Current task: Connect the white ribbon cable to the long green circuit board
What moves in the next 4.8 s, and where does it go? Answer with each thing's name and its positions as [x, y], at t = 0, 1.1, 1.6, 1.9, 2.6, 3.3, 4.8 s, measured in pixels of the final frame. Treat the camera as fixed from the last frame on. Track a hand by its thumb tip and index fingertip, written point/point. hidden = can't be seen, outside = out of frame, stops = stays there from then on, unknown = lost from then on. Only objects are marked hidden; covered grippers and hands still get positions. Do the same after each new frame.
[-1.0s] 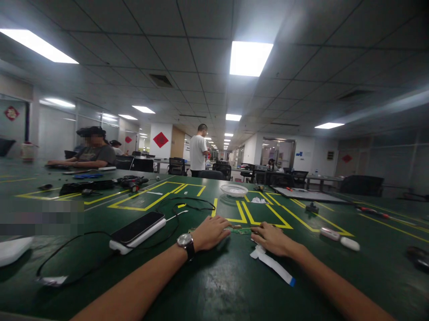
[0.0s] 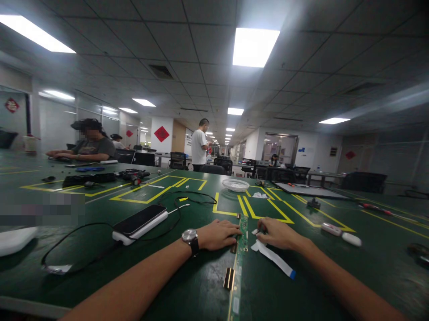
long green circuit board: [241, 247] [241, 247] [242, 245] [241, 244] [239, 221] [239, 223] [242, 242]
white ribbon cable: [273, 256] [275, 256] [279, 255] [283, 255] [277, 252] stops
left hand: [236, 242]/[244, 235] [236, 242]/[245, 236] [235, 241]/[245, 236] [235, 230]/[240, 224] [232, 232]/[235, 227] [233, 236]/[236, 230] [236, 239]/[245, 234]
right hand: [257, 234]/[258, 230] [251, 238]/[251, 237] [251, 236]/[250, 236] [251, 234]/[238, 233] [260, 227]/[258, 221] [261, 231]/[257, 220] [257, 231]/[252, 228]

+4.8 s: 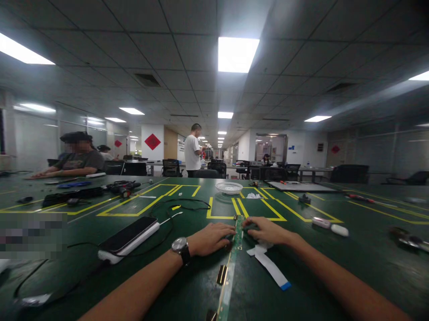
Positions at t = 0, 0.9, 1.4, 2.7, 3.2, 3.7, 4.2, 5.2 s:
long green circuit board: [236, 245] [236, 245] [236, 246] [231, 237] [232, 235] [233, 236] [234, 235] [237, 250]
white ribbon cable: [267, 263] [267, 257] [266, 257] [263, 252] [263, 252] [263, 252] [280, 261] [280, 261]

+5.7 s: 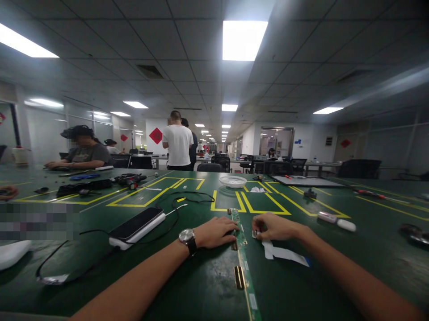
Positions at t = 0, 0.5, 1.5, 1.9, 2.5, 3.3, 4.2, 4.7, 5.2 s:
long green circuit board: [241, 241] [241, 241] [240, 241] [238, 235] [237, 219] [237, 219] [240, 243] stops
white ribbon cable: [282, 252] [271, 248] [269, 242] [273, 242] [273, 245] [273, 245] [276, 252] [272, 249] [270, 248]
left hand: [236, 240]/[241, 231] [236, 239]/[241, 232] [233, 237]/[242, 232] [230, 225]/[235, 221] [230, 230]/[233, 226] [230, 228]/[233, 225] [234, 236]/[239, 228] [235, 238]/[239, 231] [235, 239]/[240, 232]
right hand: [259, 238]/[255, 233] [248, 231]/[246, 231] [247, 229]/[245, 229] [252, 226]/[238, 224] [256, 221]/[255, 216] [256, 215]/[254, 219] [258, 230]/[257, 224] [251, 234]/[245, 228] [248, 231]/[245, 230]

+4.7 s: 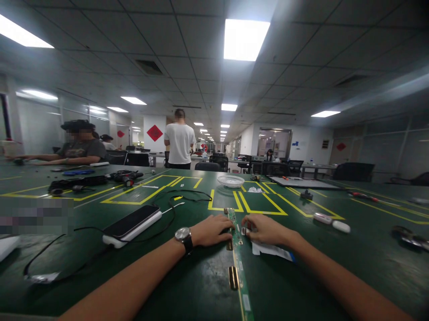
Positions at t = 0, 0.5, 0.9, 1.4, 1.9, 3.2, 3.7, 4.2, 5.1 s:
long green circuit board: [237, 242] [238, 242] [236, 242] [236, 242] [236, 241] [235, 218] [235, 218] [230, 235] [237, 241]
white ribbon cable: [270, 250] [267, 248] [259, 245] [259, 244] [262, 244] [273, 250] stops
left hand: [232, 238]/[237, 231] [232, 238]/[237, 232] [232, 238]/[238, 231] [231, 238]/[238, 232] [229, 223]/[230, 223] [228, 233]/[232, 228] [228, 232]/[232, 228] [230, 230]/[235, 227] [233, 238]/[241, 233]
right hand: [248, 234]/[243, 228] [246, 231]/[242, 230] [243, 230]/[241, 229] [242, 231]/[241, 229] [243, 227]/[233, 227] [260, 230]/[256, 217] [255, 219]/[252, 219] [247, 229]/[245, 229] [251, 231]/[250, 229]

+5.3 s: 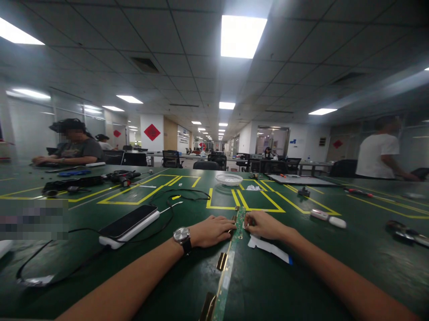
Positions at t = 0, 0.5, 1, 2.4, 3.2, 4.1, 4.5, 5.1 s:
long green circuit board: [235, 238] [236, 239] [237, 239] [236, 219] [233, 219] [237, 238] stops
white ribbon cable: [269, 247] [270, 243] [270, 242] [278, 247] [278, 247] [282, 249] [280, 248] [269, 245]
left hand: [232, 236]/[240, 230] [234, 239]/[239, 231] [235, 239]/[239, 230] [229, 232]/[233, 227] [229, 228]/[232, 223] [233, 235]/[239, 231] stops
right hand: [247, 228]/[247, 227] [246, 227]/[247, 227] [244, 223]/[241, 225] [254, 230]/[250, 216] [242, 228]/[240, 218] [259, 233]/[255, 222] [254, 237]/[245, 223] [247, 230]/[242, 224]

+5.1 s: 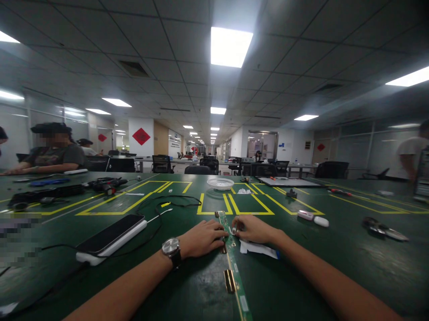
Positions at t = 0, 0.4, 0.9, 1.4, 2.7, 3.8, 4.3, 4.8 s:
long green circuit board: [230, 244] [230, 244] [230, 245] [228, 245] [227, 222] [226, 222] [226, 222] [221, 236]
white ribbon cable: [257, 249] [257, 249] [255, 250] [250, 245] [244, 254] stops
left hand: [225, 244]/[231, 237] [224, 244]/[231, 236] [224, 244]/[231, 237] [223, 244]/[230, 237] [219, 235]/[221, 229] [218, 237]/[222, 231] [218, 235]/[222, 227] [219, 231]/[222, 227]
right hand: [238, 235]/[233, 229] [238, 235]/[234, 230] [237, 234]/[233, 228] [235, 233]/[230, 229] [241, 222]/[238, 218] [241, 221]/[237, 219] [237, 227]/[233, 221] [234, 231]/[230, 231]

